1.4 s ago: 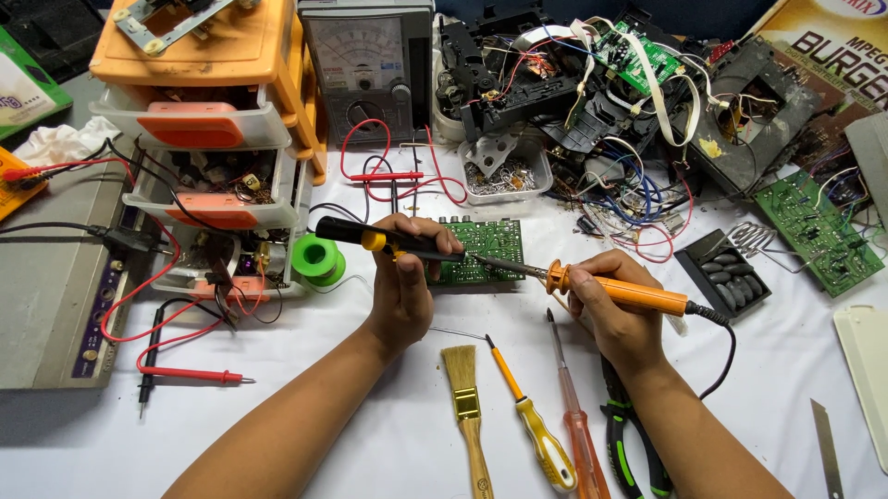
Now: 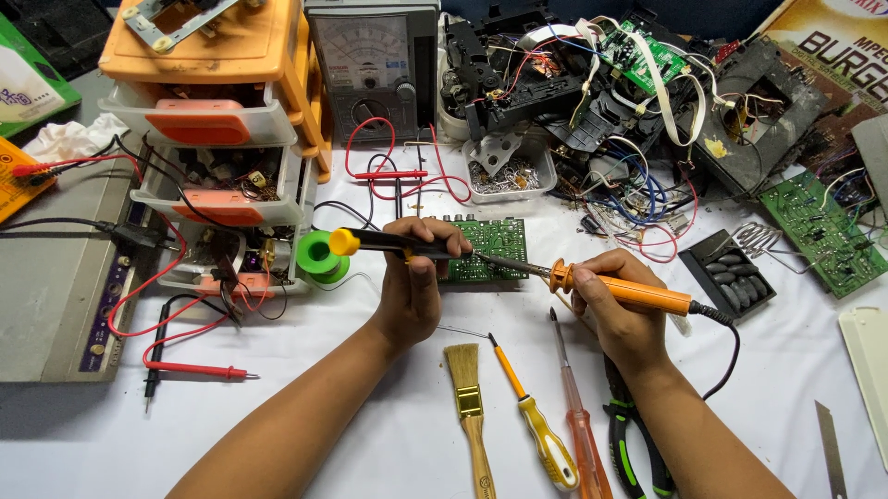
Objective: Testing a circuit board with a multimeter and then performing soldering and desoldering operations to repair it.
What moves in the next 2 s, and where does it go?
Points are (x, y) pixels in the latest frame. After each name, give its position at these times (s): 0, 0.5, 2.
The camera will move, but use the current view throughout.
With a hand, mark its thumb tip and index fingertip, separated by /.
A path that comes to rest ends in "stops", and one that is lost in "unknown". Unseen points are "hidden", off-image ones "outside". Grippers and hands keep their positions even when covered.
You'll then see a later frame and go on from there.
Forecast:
black and yellow desoldering pump: (397, 244) (372, 201) (447, 116)
orange soldering iron: (604, 287) (621, 281) (615, 282)
left hand: (412, 266)/(432, 243) (392, 220)/(393, 165) (425, 92)/(468, 104)
right hand: (580, 271)/(573, 273) (604, 262)/(592, 263) (603, 265)/(588, 267)

